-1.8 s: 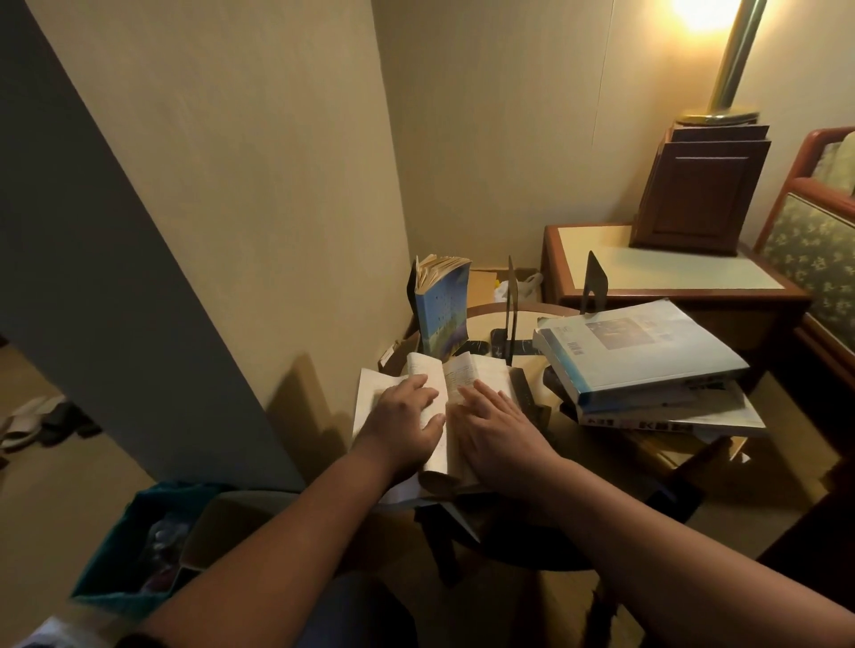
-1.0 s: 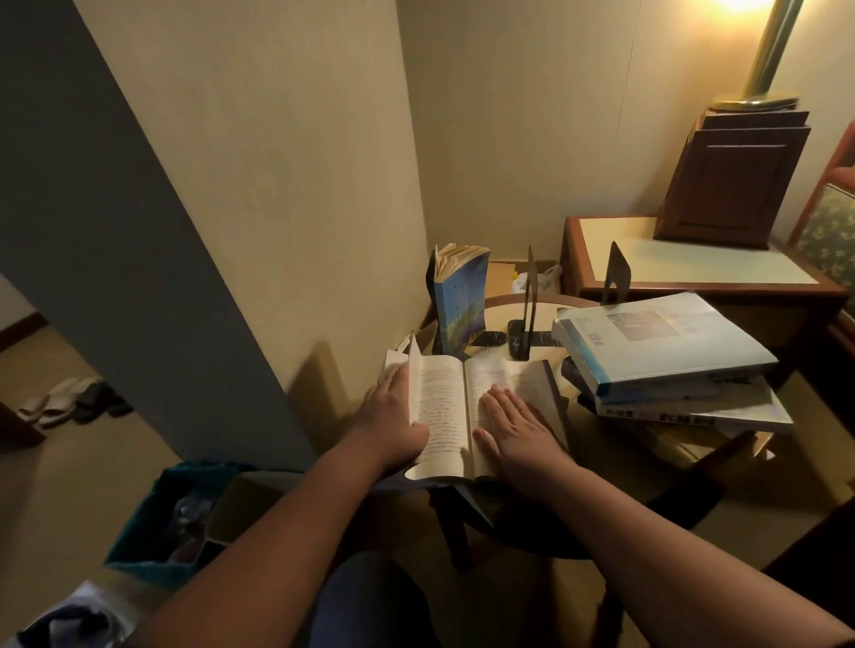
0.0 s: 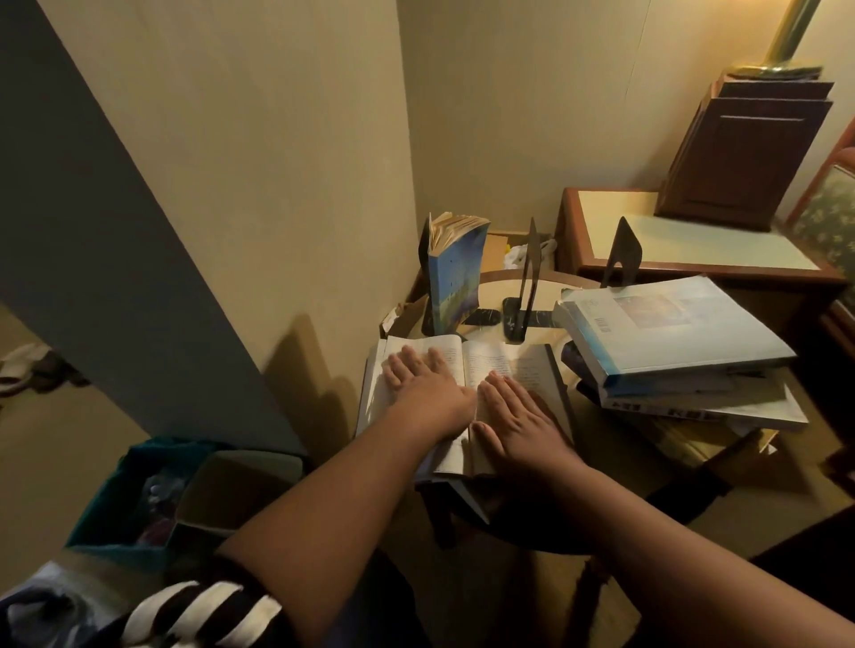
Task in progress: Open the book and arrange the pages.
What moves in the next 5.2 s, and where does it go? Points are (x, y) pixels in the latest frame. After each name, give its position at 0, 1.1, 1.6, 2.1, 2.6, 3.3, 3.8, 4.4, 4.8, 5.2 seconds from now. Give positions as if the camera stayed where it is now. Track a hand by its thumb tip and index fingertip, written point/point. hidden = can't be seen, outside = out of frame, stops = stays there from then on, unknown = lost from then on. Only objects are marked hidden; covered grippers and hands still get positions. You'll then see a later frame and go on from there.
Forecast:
left hand: (463, 382)/(428, 342) (433, 363)/(405, 337) (447, 407)/(428, 356) (447, 423)/(411, 366) (478, 376)/(477, 329) (479, 432)/(460, 365) (453, 404)/(433, 390) (451, 423)/(432, 380) (455, 430)/(448, 379) (468, 416)/(456, 365)
right hand: (481, 420)/(486, 373) (471, 416)/(482, 371) (467, 420)/(480, 370) (466, 418)/(485, 354) (499, 369)/(496, 343) (495, 402)/(489, 359) (498, 412)/(500, 367) (473, 404)/(487, 351) (477, 396)/(487, 346) (479, 400)/(489, 348)

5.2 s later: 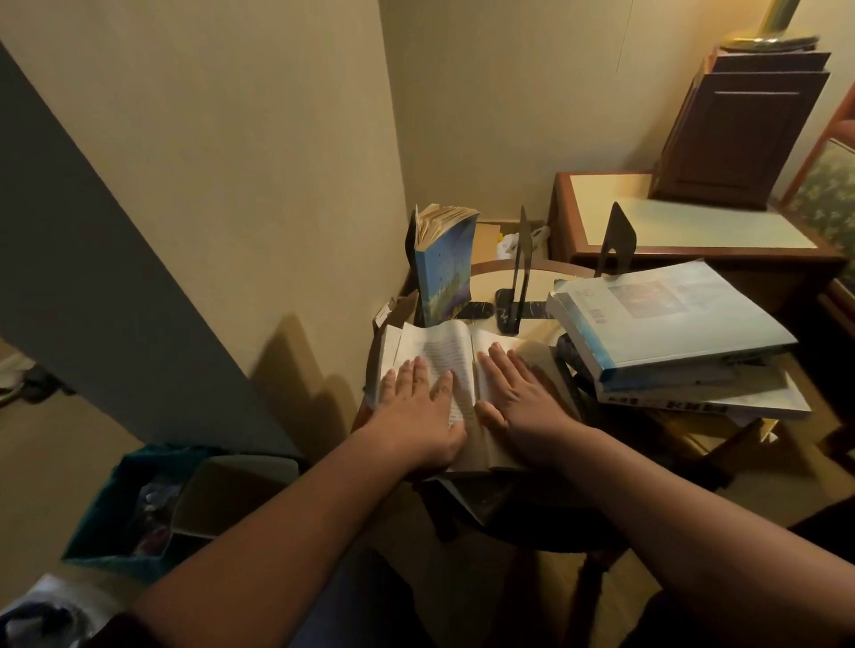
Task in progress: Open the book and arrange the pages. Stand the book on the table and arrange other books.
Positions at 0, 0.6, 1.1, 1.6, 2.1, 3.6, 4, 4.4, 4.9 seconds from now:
dark gray paperback book: (472, 398) (472, 401) (469, 405) (461, 404) (454, 405) (463, 401) (458, 416) (443, 413) (440, 412)
left hand: (461, 417)/(448, 363) (464, 420)/(471, 374) (429, 341)/(413, 330) (401, 349)/(386, 319) (384, 435)/(376, 418) (451, 427)/(456, 388) (435, 389)/(440, 355) (444, 368)/(440, 341) (440, 354)/(443, 330)
right hand: (472, 400)/(481, 345) (467, 399)/(483, 347) (465, 403)/(481, 345) (460, 402)/(475, 347) (449, 407)/(459, 348) (476, 383)/(493, 363) (467, 399)/(458, 345) (445, 423)/(449, 366) (451, 410)/(436, 358)

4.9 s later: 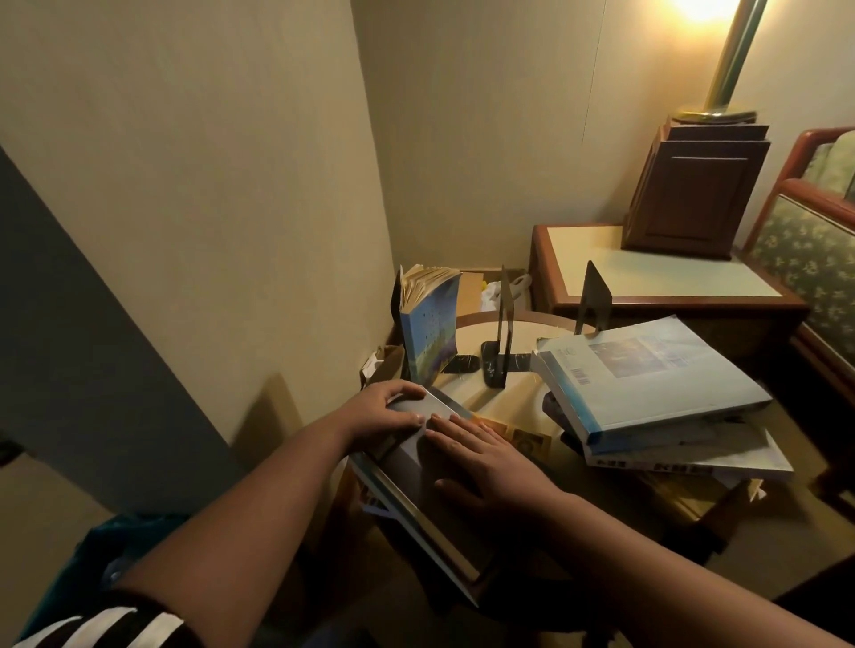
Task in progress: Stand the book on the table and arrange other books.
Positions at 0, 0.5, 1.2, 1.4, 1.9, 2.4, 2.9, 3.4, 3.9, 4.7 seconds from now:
dark gray paperback book: (427, 481) (417, 374) (434, 320) (433, 340) (444, 342) (464, 342) stops
white book with blue stripe: (649, 378) (649, 378) (649, 378) (649, 378) (649, 378) (649, 378) (629, 374) (627, 375) (643, 385) (541, 358)
left hand: (426, 418)/(428, 392) (403, 321)/(410, 289) (436, 273)/(437, 252) (429, 296)/(423, 277) (437, 312)/(441, 278) (473, 390)/(472, 347) (490, 456)/(477, 409) (487, 454)/(478, 409) (489, 457)/(478, 411) (452, 345)/(453, 308)
right hand: (438, 482)/(422, 423) (454, 493)/(449, 478) (450, 486)/(434, 446) (451, 483)/(434, 442) (448, 487)/(433, 443) (525, 438)/(508, 414) (665, 379)/(685, 363) (661, 384)/(688, 361) (693, 391)/(701, 348) (569, 345)/(547, 279)

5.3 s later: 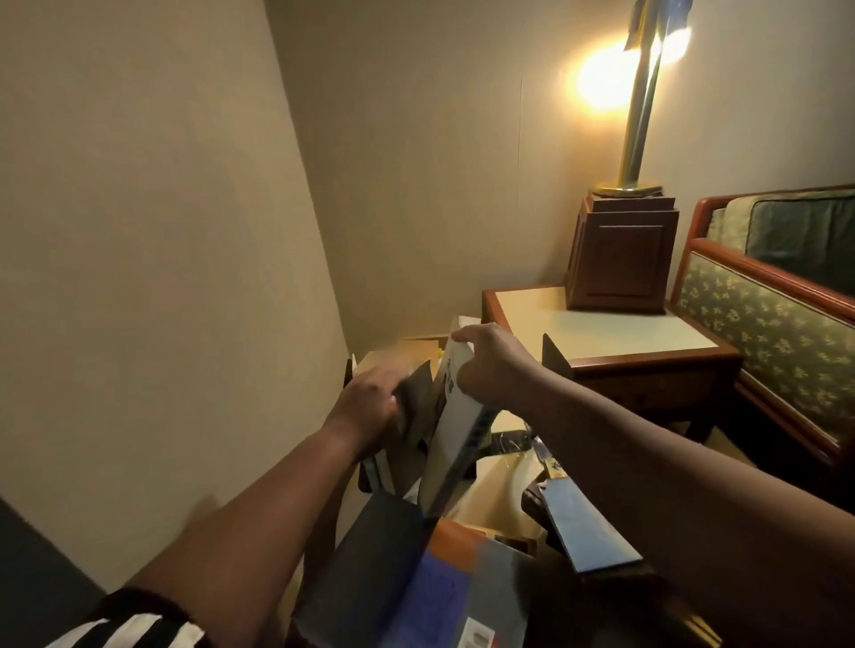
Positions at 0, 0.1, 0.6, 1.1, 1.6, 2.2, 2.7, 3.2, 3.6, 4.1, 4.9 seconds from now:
dark gray paperback book: (405, 430) (405, 431) (392, 450) (397, 451) (396, 442) (394, 437) (383, 443) (378, 465) (373, 464) (369, 462) (366, 464)
white book with blue stripe: (457, 417) (452, 415) (435, 391) (410, 340) (442, 350) (428, 423) (403, 412) (393, 414) (381, 416) stops
left hand: (392, 390)/(404, 367) (394, 392)/(406, 371) (397, 391)/(404, 388) (384, 388)/(394, 381) (381, 399)/(384, 383) (381, 403)/(394, 373) (378, 373)/(387, 354) (401, 426)/(386, 358) (397, 425)/(403, 364) (383, 428)/(382, 376) (384, 430)/(378, 385)
right hand: (462, 375)/(449, 334) (453, 372)/(442, 331) (438, 341)/(418, 292) (424, 321)/(414, 254) (471, 350)/(470, 279) (441, 398)/(425, 356) (382, 364)/(391, 352) (398, 392)/(404, 394) (389, 394)/(383, 394) (379, 389)/(387, 393) (383, 403)/(390, 403)

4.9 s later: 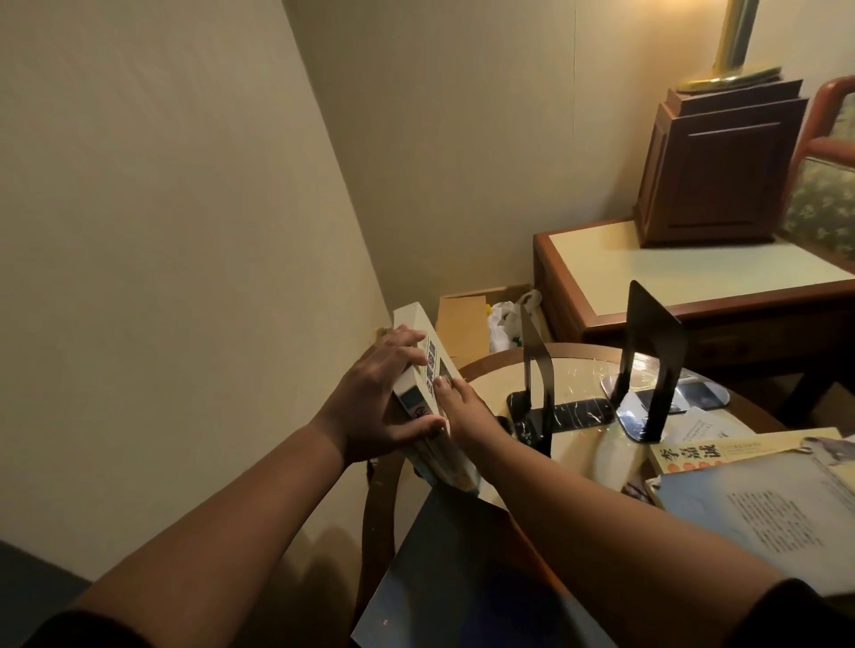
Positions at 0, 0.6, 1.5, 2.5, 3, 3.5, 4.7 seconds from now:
white book with blue stripe: (430, 391) (440, 400) (447, 406) (434, 390) (438, 395) (431, 388) (441, 395)
small pale blue book: (764, 514) (757, 536) (686, 484) (476, 429) (472, 435) (456, 423) (468, 417)
left hand: (442, 416)/(429, 360) (447, 418)/(432, 362) (457, 419)/(441, 364) (453, 410)/(441, 359) (457, 412)/(442, 359) (455, 409)/(437, 343) (462, 410)/(450, 350)
right hand: (437, 379)/(443, 376) (679, 485)/(678, 437) (727, 460)/(714, 423) (463, 395)/(469, 378) (464, 417)/(458, 419) (451, 393)/(440, 404) (537, 448)/(520, 438)

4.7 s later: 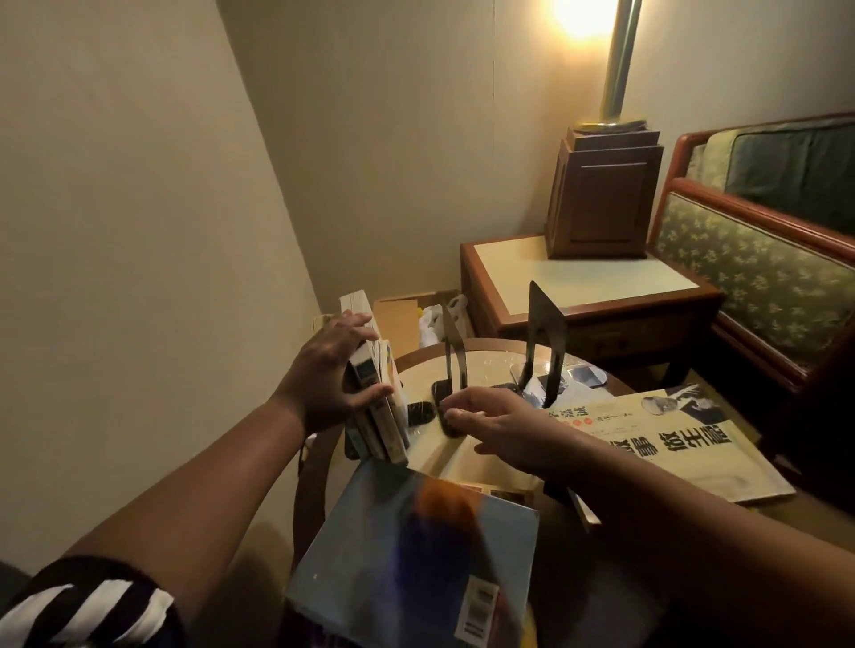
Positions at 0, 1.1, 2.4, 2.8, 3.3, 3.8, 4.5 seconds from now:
small pale blue book: (394, 394) (404, 400) (391, 397) (389, 405) (390, 413) stops
yellow book with Chinese title: (668, 448) (645, 437) (427, 378) (404, 382) (398, 378) (389, 378) (391, 381)
right hand: (449, 411)/(436, 407) (677, 415)/(649, 360) (424, 327)/(405, 298) (389, 336)/(384, 306) (403, 353)/(403, 375) (382, 353)/(381, 384) (396, 372)/(396, 394)

